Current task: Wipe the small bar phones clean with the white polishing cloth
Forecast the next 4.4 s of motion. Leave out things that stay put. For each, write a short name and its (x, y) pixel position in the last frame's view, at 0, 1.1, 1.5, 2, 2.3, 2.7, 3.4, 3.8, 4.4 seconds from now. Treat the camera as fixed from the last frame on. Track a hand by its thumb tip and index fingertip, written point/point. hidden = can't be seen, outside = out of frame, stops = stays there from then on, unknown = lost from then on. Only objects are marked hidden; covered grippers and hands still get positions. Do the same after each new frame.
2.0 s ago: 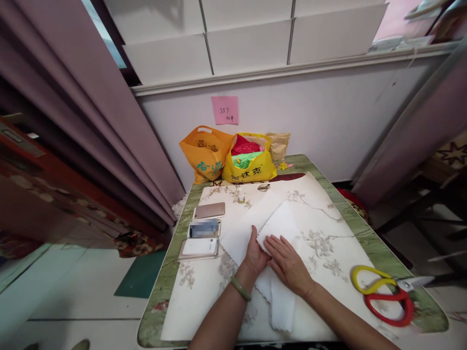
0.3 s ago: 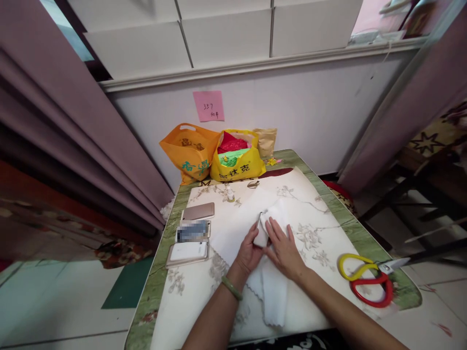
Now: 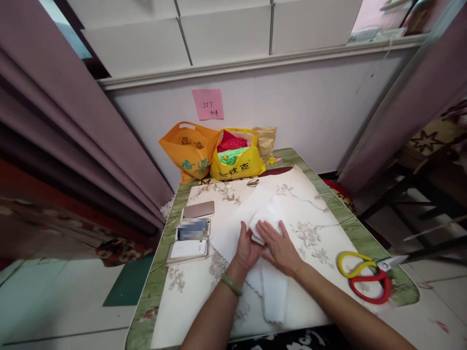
silver keypad bar phone: (257, 236) (253, 246) (255, 245) (254, 245) (251, 245) (252, 245) (254, 237) (256, 231) (258, 235)
left hand: (248, 223)/(261, 222) (255, 230)/(259, 223) (257, 229)/(262, 227) (258, 228)/(265, 225) (256, 230)/(263, 226) (255, 229)/(262, 226) (252, 226)/(260, 226) (249, 225)/(258, 220) unknown
right hand: (260, 251)/(258, 228) (261, 265)/(251, 246) (266, 264)/(255, 247) (268, 264)/(257, 246) (264, 264)/(253, 247) (261, 261)/(253, 242) (258, 270)/(252, 243) (261, 257)/(261, 232) (259, 253)/(255, 229)

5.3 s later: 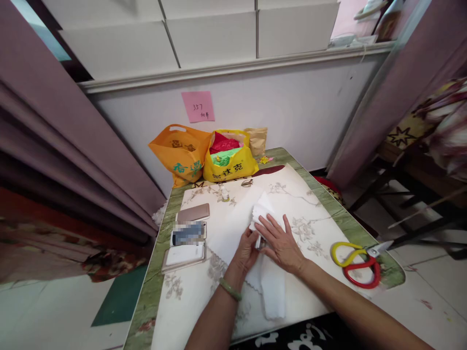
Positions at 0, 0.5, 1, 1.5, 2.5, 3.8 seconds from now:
white polishing cloth: (267, 249) (262, 250) (260, 250) (269, 259) stops
right hand: (260, 249)/(256, 225) (260, 265)/(254, 240) (259, 277)/(252, 248) (271, 223)/(262, 213) (270, 226)/(267, 219) (265, 220)/(257, 211)

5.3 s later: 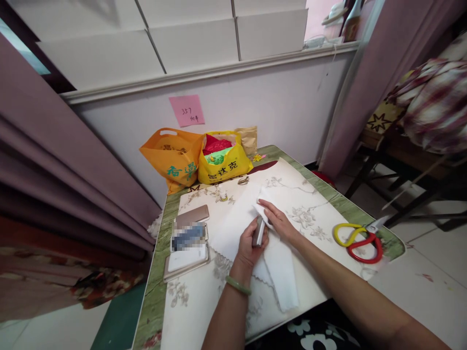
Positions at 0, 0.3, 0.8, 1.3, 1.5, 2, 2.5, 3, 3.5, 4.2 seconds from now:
silver keypad bar phone: (258, 231) (259, 228) (263, 230) (264, 228) (265, 230) (260, 228) (257, 220) (262, 228) (263, 228) (256, 225)
left hand: (259, 222)/(263, 222) (259, 222)/(263, 220) (260, 221)/(263, 223) (261, 220)/(265, 221) (263, 222)/(266, 222) (256, 219)/(263, 222) (255, 220)/(256, 216) (260, 222)/(262, 215) (261, 222)/(265, 216) (253, 220)/(260, 216)
right hand: (266, 211)/(261, 204) (268, 208)/(265, 211) (271, 207)/(260, 209) (270, 206)/(264, 208) (272, 208)/(267, 210) (276, 202)/(274, 202) (263, 229)/(258, 222) (268, 215)/(266, 213) (270, 212)/(270, 212) (282, 204)/(281, 205)

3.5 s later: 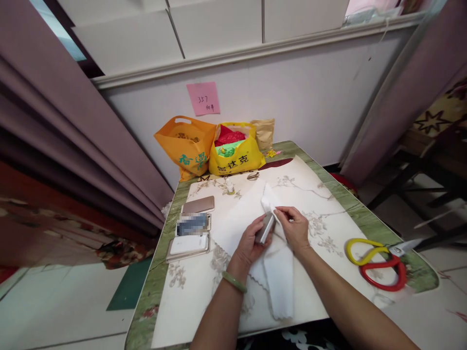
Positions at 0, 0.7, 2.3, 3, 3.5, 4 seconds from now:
silver keypad bar phone: (265, 228) (258, 224) (262, 231) (261, 221) (257, 219) (252, 216)
left hand: (263, 223)/(269, 216) (255, 218)/(263, 215) (263, 219)/(272, 227) (260, 220)/(263, 228) (252, 214)/(261, 221) (251, 217)/(255, 215)
right hand: (275, 214)/(274, 213) (290, 206)/(288, 207) (272, 216)/(272, 215) (261, 231)/(259, 229) (257, 235)/(258, 229) (259, 232)/(263, 220)

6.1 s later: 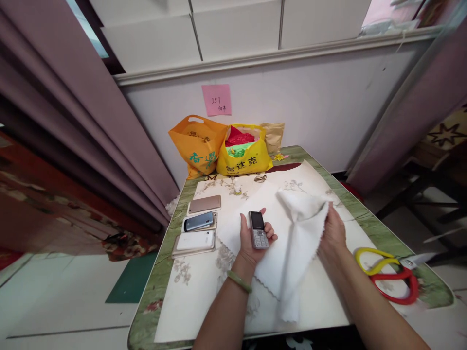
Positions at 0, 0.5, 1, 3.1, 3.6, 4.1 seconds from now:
white polishing cloth: (293, 241) (289, 259) (276, 261) (279, 257) (278, 260) (277, 262)
left hand: (245, 215)/(265, 212) (254, 216)/(267, 217) (251, 215)/(264, 217) (258, 217)/(269, 216) stops
right hand: (328, 205)/(319, 203) (302, 208)/(297, 208) (260, 240)/(257, 220) (264, 262)/(267, 229) (262, 242)/(265, 218) (259, 237)/(259, 217)

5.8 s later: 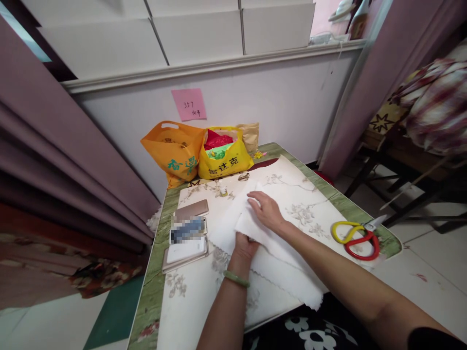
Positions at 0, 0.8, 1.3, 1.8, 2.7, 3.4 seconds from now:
silver keypad bar phone: (251, 239) (252, 234) (252, 231) (253, 233) (274, 215) (265, 215)
white polishing cloth: (270, 247) (269, 236) (269, 240) (273, 247) (284, 242) (281, 243)
left hand: (247, 214)/(253, 206) (236, 216)/(244, 206) (241, 211)/(249, 202) (243, 211)/(252, 204) (267, 195)/(275, 188) (254, 198)/(266, 192)
right hand: (249, 201)/(247, 196) (226, 218)/(229, 204) (231, 208)/(233, 198) (235, 209)/(236, 198) (263, 197)/(259, 187) (254, 198)/(254, 187)

